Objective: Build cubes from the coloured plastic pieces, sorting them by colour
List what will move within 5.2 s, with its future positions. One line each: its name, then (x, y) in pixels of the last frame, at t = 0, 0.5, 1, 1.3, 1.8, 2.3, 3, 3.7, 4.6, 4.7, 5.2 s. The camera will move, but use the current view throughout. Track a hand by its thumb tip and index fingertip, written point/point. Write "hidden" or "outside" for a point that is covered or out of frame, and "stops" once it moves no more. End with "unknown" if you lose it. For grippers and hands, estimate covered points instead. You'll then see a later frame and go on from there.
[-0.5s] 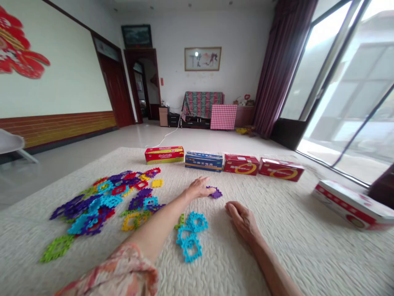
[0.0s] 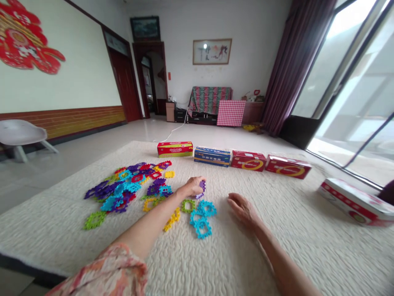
purple plastic piece: (201, 187) (170, 191) hidden hidden hidden hidden hidden hidden hidden hidden hidden
bunch of light blue plastic pieces: (203, 218) (189, 212) (168, 198) (150, 190) (156, 186) (156, 186) hidden hidden hidden hidden hidden
bunch of yellow and green plastic pieces: (172, 219) (172, 219) (172, 219) (172, 219) (150, 221) (127, 213) hidden hidden hidden hidden hidden
left hand: (200, 190)/(206, 181) (169, 192)/(178, 181) (145, 184)/(154, 172) (135, 178)/(138, 166) (161, 225)/(166, 211) (139, 197)/(144, 194) (169, 166)/(169, 162) (169, 169)/(168, 167) (158, 172)/(158, 170) (174, 182)/(174, 176) (149, 173)/(150, 174)
right hand: (228, 201)/(227, 198) (187, 221)/(192, 199) (168, 192)/(170, 183) (156, 185)/(154, 180) (186, 189)/(185, 186) (185, 190)/(184, 188) (196, 184)/(195, 181) stops

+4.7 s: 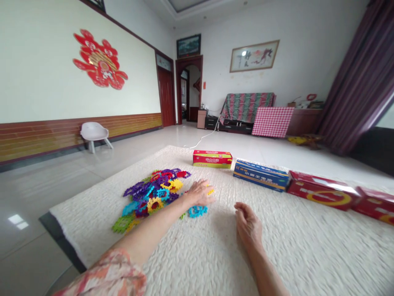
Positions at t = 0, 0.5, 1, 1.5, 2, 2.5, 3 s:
pile of coloured plastic pieces: (155, 196) (157, 198) (157, 196) (160, 194) (163, 191) (162, 195) (168, 198)
left hand: (212, 199)/(211, 192) (185, 184)/(186, 184) (174, 205)/(177, 191) (148, 222)/(150, 201) (142, 180)/(143, 176) (141, 176)/(141, 177) (160, 181)/(163, 179)

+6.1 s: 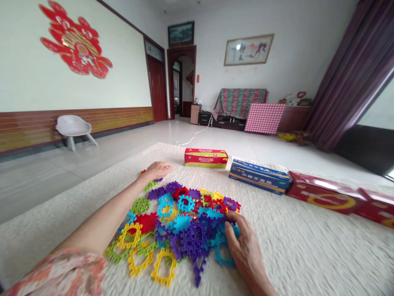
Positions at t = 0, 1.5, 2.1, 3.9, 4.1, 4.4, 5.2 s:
pile of coloured plastic pieces: (179, 224) (201, 229) (217, 230) (234, 234) (241, 239) (245, 246) (254, 244)
left hand: (170, 171)/(169, 169) (228, 200)/(227, 196) (312, 225)/(301, 215) (194, 192)/(197, 195) unknown
right hand: (228, 223)/(226, 218) (254, 226)/(254, 218) (334, 260)/(343, 248) (337, 263)/(338, 249) (336, 262)/(338, 249) (336, 261)/(340, 249) outside/(235, 288)

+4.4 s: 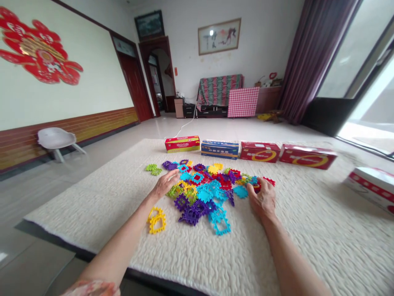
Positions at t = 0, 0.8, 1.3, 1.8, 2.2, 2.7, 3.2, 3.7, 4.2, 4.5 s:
pile of coloured plastic pieces: (206, 191) (210, 187) (222, 184) (227, 185) (227, 185) (227, 185) (227, 185) (227, 185) (227, 192) (227, 192)
left hand: (179, 176)/(180, 170) (184, 210)/(183, 188) (214, 183)/(214, 171) (175, 160)/(175, 157) (161, 164)/(156, 162) (168, 166)/(169, 161) (188, 169)/(188, 165) (215, 163)/(215, 160) (209, 164)/(207, 159) (218, 160)/(219, 153)
right hand: (250, 183)/(256, 178) (198, 219)/(191, 203) (224, 190)/(223, 181) (233, 174)/(235, 164) (170, 171)/(172, 159) (171, 171)/(173, 163) (191, 169)/(191, 161) (229, 160)/(231, 152) (258, 164)/(263, 162) (265, 171)/(266, 171)

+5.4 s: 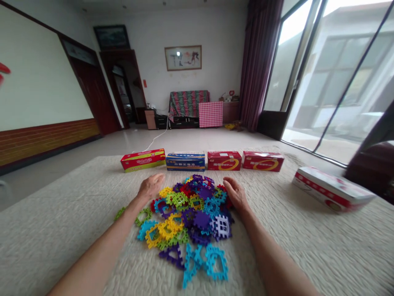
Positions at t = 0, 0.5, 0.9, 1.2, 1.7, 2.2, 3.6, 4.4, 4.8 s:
pile of coloured plastic pieces: (192, 214) (190, 216) (193, 215) (194, 217) (195, 213) (193, 208) (192, 208) (191, 207) (192, 205)
left hand: (162, 178)/(163, 176) (151, 195)/(151, 193) (170, 186)/(169, 183) (174, 186)/(174, 181) (211, 273)/(210, 229) (220, 276)/(220, 238) (181, 193)/(182, 186) (155, 219)/(157, 212) (155, 217)/(159, 210)
right hand: (224, 182)/(223, 179) (222, 185)/(220, 183) (222, 183)/(220, 182) (222, 184)/(221, 181) (227, 193)/(227, 188) (222, 201)/(223, 192) (221, 203)/(220, 192) (178, 273)/(172, 234) (181, 258)/(171, 234)

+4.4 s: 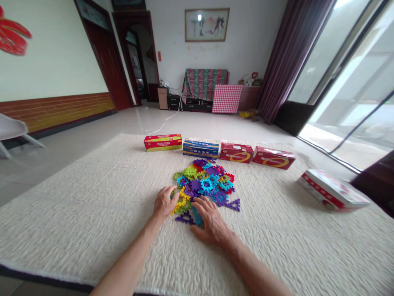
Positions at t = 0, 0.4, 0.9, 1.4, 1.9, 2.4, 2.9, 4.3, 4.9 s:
bunch of blue and yellow plastic pieces: hidden hidden hidden hidden (183, 218) (183, 218) (183, 218) (182, 216) (210, 178)
left hand: (177, 192)/(178, 187) (177, 191)/(179, 187) (178, 190)/(181, 187) (178, 191)/(181, 188) (177, 189)/(181, 185) (185, 192)/(187, 185) (193, 183)/(199, 177) (175, 208)/(182, 202) (204, 170)/(208, 167)
right hand: (194, 229)/(191, 205) (197, 221)/(191, 205) (199, 213)/(193, 198) (188, 218)/(187, 192) (190, 211)/(190, 195) (195, 206)/(195, 192) (199, 194)/(198, 181) (185, 226)/(182, 211) (210, 183)/(209, 172)

